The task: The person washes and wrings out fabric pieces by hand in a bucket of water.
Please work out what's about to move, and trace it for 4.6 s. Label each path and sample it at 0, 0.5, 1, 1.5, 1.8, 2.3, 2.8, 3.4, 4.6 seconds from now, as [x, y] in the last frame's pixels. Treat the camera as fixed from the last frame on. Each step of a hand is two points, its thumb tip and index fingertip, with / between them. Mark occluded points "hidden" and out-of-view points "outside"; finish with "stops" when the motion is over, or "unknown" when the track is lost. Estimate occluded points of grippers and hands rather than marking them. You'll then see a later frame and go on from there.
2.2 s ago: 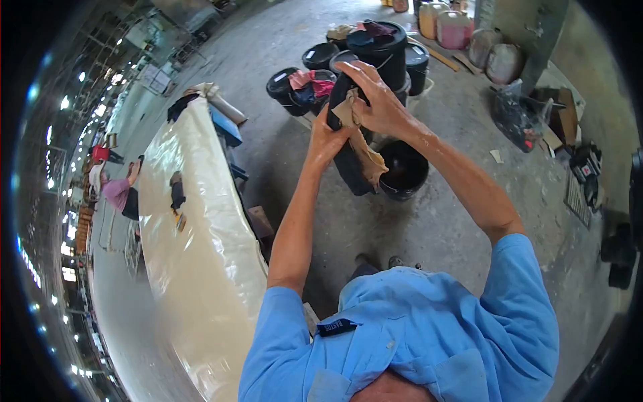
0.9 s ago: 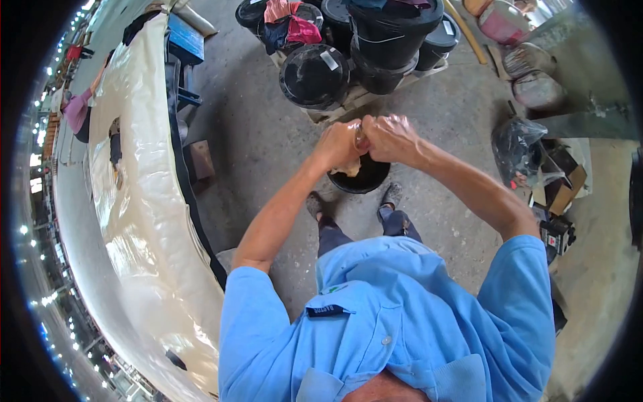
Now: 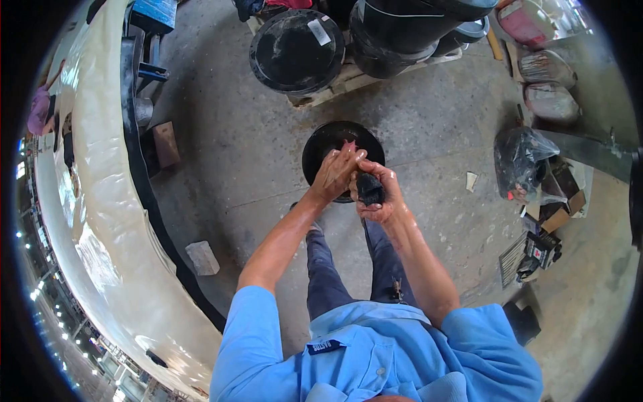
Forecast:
bundle of wet black, beige and pink cloths: [360, 176] [360, 155] [350, 163] [359, 162] [359, 179] [354, 166] [346, 162] [337, 135] [339, 191]
left hand: [361, 168]/[360, 152] [365, 165]/[365, 143] [366, 181]/[369, 162] [355, 170]/[349, 150] [360, 161]/[355, 150] [365, 151]/[357, 139] [366, 163]/[358, 153] [343, 146]/[340, 148] [324, 192]/[329, 189]
right hand: [364, 162]/[364, 172] [364, 173]/[367, 160] [362, 157]/[354, 148] [375, 166]/[375, 157] [349, 193]/[353, 194] [344, 163]/[344, 168] [340, 129]/[344, 144] [370, 163]/[369, 146] [339, 171]/[336, 163]

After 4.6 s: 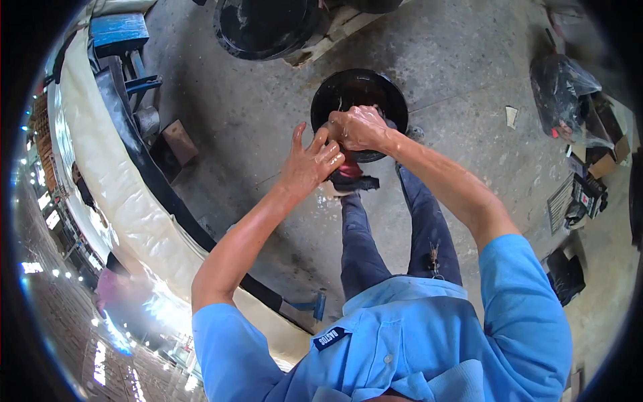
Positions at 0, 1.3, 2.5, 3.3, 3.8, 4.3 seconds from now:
bundle of wet black, beige and pink cloths: [349, 161] [342, 157] [326, 126] [317, 122] [320, 120] [335, 142]
left hand: [330, 165]/[335, 161] [327, 132]/[343, 136] [307, 129]/[303, 111] [299, 115]/[286, 99] [310, 142]/[302, 127] [319, 176]/[338, 151]
right hand: [345, 136]/[340, 127] [343, 134]/[335, 108] [338, 142]/[331, 131] [341, 148]/[334, 133] [357, 122]/[350, 103] [337, 109]/[335, 84]

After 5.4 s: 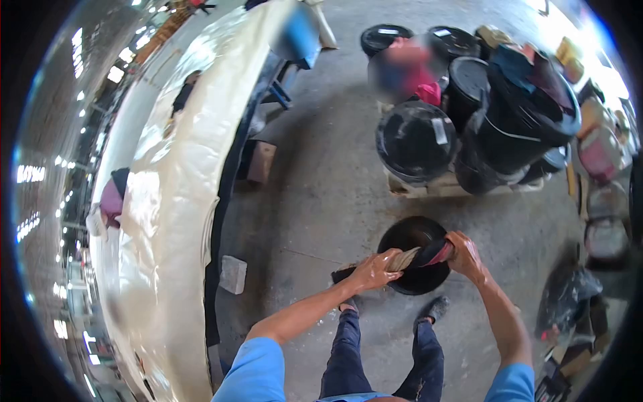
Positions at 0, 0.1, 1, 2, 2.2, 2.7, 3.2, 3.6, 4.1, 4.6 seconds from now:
left hand: [400, 275]/[397, 250] [396, 260]/[396, 240] [406, 243]/[404, 239] [404, 260]/[411, 244] [400, 267]/[412, 250] [404, 263]/[413, 249] [416, 293]/[431, 278] [426, 305]/[445, 278] [398, 275]/[396, 263] [408, 240]/[403, 233]
right hand: [447, 255]/[446, 239] [444, 253]/[445, 240] [422, 250]/[416, 253] [419, 241]/[429, 219] [415, 238]/[436, 207] [422, 244]/[430, 216] [409, 239]/[416, 212] [415, 227]/[415, 205] [437, 263]/[436, 243] [404, 293]/[403, 285]

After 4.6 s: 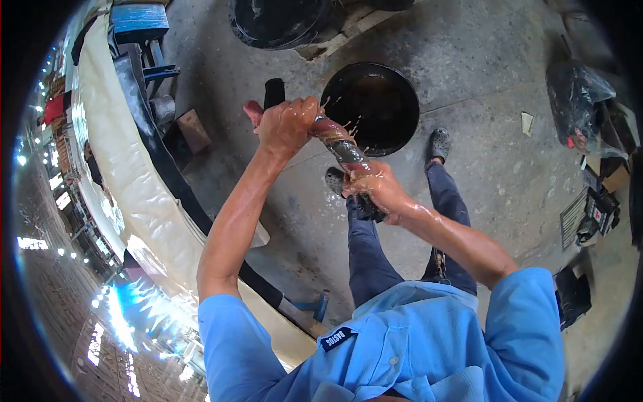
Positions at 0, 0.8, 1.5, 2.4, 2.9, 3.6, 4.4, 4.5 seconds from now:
bundle of wet black, beige and pink cloths: [334, 139] [341, 140] [344, 105] [363, 119] [278, 167] [143, 355] [162, 234] [193, 196]
left hand: [319, 115]/[305, 113] [343, 111]/[332, 115] [342, 139]/[332, 135] [367, 134]/[356, 132] [255, 165]/[285, 146] outside/[180, 397] [252, 307]/[236, 264] [233, 246]/[207, 216]
right hand: [349, 183]/[344, 172] [338, 140]/[341, 146] [345, 88]/[349, 92] [357, 86]/[360, 81] [290, 135]/[305, 65] unknown

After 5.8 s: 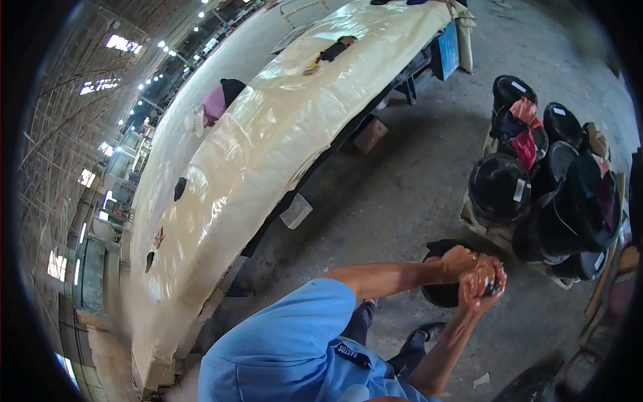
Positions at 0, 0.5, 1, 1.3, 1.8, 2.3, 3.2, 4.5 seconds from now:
bundle of wet black, beige and pink cloths: [472, 273] [468, 266] [466, 277] [472, 277] [477, 256] [473, 257] [490, 242] [468, 294]
left hand: [476, 272]/[477, 264] [455, 272]/[473, 257] [451, 287]/[459, 290] [454, 292]/[462, 291] [464, 259]/[456, 242] [460, 270]/[469, 262] [474, 300]/[482, 280] [477, 273]/[477, 271]
right hand: [503, 269]/[498, 267] [497, 249]/[492, 251] [484, 263]/[481, 265] [486, 262]/[483, 265] [480, 276]/[486, 274] [499, 246]/[512, 237] [515, 197]/[505, 184] [464, 289]/[461, 297]

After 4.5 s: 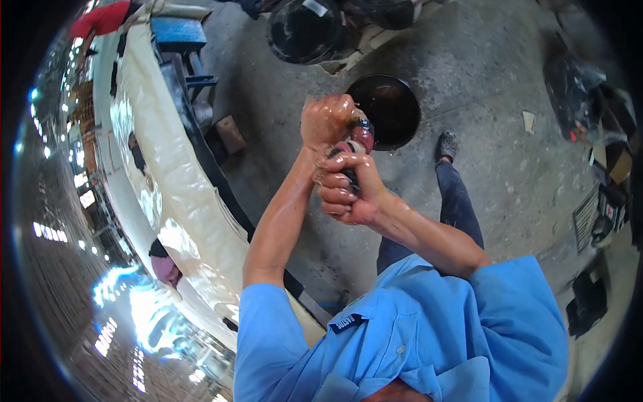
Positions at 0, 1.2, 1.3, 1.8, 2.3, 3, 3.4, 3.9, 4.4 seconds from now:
bundle of wet black, beige and pink cloths: [359, 141] [367, 111] [366, 108] [345, 82] [280, 124] [162, 190] [131, 187] [107, 129] [99, 81]
left hand: [351, 110]/[345, 110] [364, 136]/[354, 134] [363, 134]/[354, 134] [344, 94]/[333, 88] [260, 114]/[260, 121] [176, 197]/[195, 190] [111, 190]/[107, 178] [79, 141]/[82, 134] [75, 88]/[78, 81]
right hand: [328, 161]/[339, 168] [356, 81]/[356, 85] [354, 80]/[355, 84] [347, 102]/[358, 108] [334, 136]/[337, 119] [122, 194]/[128, 183] [96, 181]/[104, 167] [109, 102]/[105, 98] [102, 58]/[112, 55]

